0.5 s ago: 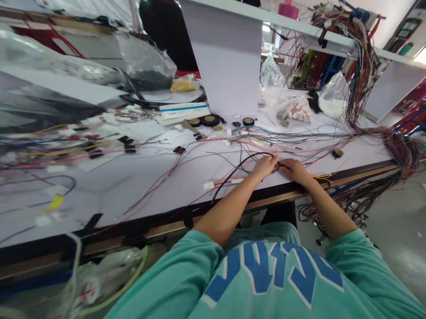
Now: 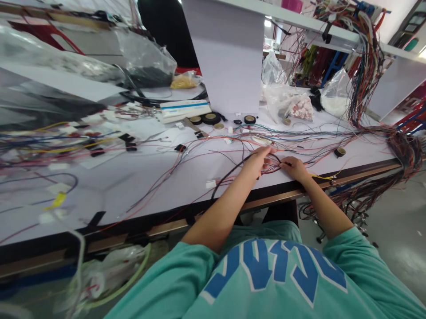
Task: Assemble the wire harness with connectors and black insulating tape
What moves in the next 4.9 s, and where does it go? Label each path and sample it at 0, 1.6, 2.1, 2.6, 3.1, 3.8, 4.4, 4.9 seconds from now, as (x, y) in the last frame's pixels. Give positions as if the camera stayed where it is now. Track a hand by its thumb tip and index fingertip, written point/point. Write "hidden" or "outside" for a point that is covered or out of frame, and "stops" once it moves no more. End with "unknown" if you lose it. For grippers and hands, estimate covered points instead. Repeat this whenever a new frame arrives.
red wires with white connector and sleeve: (230, 179) (230, 179) (239, 180) (241, 159) (252, 169) (243, 177) (244, 188) (249, 190)
black sleeved cable with connector: (233, 170) (248, 227) (229, 232) (233, 221) (250, 170) (218, 175) stops
left hand: (270, 146)/(273, 152) (149, 265)/(187, 238) (217, 181)/(218, 180) (218, 147)/(217, 148) (234, 177)/(231, 179) (225, 190)/(230, 190) (224, 209)/(239, 201) (231, 209)/(244, 205)
right hand: (279, 165)/(278, 166) (278, 174)/(269, 172) (256, 200)/(250, 198) (253, 199)/(250, 199) (238, 165)/(235, 166) (283, 172)/(274, 171) (265, 165)/(265, 165) (269, 145)/(275, 147)

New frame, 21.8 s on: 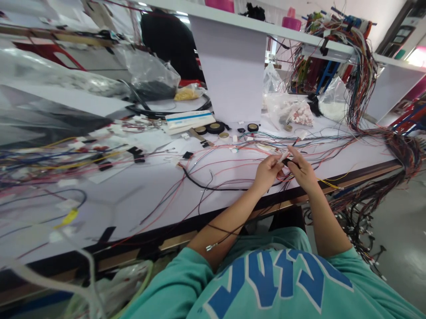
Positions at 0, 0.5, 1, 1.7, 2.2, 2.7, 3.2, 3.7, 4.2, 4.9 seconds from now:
black tape roll: (291, 163) (293, 163) (295, 164) (286, 164) (281, 157) (274, 155) (289, 163) (294, 178) (290, 165) (288, 165)
red wires with white connector and sleeve: (284, 157) (286, 160) (289, 161) (285, 157) (287, 157) (286, 158) (295, 157) (295, 162) (283, 157) (283, 158)
left hand: (286, 163)/(284, 159) (285, 167)/(286, 161) (294, 170)/(290, 170) (285, 158)/(279, 163) (289, 161)/(280, 162) (289, 162)/(275, 157) (291, 172)/(283, 160) (291, 175)/(287, 168) (286, 166)/(282, 163) (280, 165)/(282, 161)
right hand: (288, 163)/(282, 149) (285, 162)/(284, 146) (285, 159)/(287, 146) (288, 167)/(284, 160) (284, 160)/(279, 159) (286, 158)/(283, 152) (294, 157)/(291, 156) (289, 168)/(288, 166) (285, 167)/(285, 157) (283, 165)/(278, 163)

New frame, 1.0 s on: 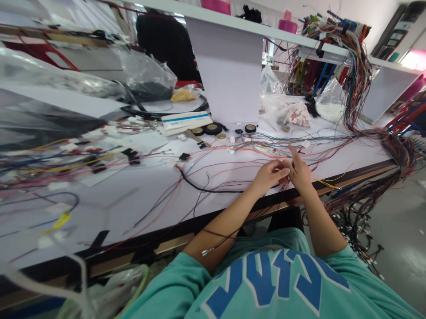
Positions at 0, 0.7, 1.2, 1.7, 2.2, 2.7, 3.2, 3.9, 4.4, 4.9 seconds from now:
black tape roll: (292, 165) (284, 165) (279, 158) (271, 156) (287, 164) (291, 179) (287, 166) (286, 165) (280, 164) (274, 166)
red wires with white connector and sleeve: (286, 162) (282, 158) (284, 158) (284, 159) (292, 158) (292, 163) (281, 158) (281, 159) (276, 159) (260, 154)
thin dark wires with metal terminals: (223, 236) (222, 232) (222, 230) (223, 233) (223, 236) (221, 231) (222, 231) (225, 232) (228, 230) (228, 222)
left hand: (292, 171)/(287, 170) (283, 159)/(277, 164) (286, 162)/(277, 163) (287, 162)/(273, 158) (288, 173)/(281, 161) (288, 176)/(284, 168) (283, 167)/(280, 164) (278, 166)/(279, 162) (273, 163)/(275, 162) (260, 156)/(263, 159)
right hand: (282, 160)/(284, 147) (286, 168)/(281, 161) (281, 161)/(276, 160) (284, 159)/(280, 153) (291, 158)/(288, 156) (286, 169)/(286, 167) (283, 168)/(283, 158) (280, 165)/(276, 164) (275, 166)/(273, 167) (269, 172)/(264, 175)

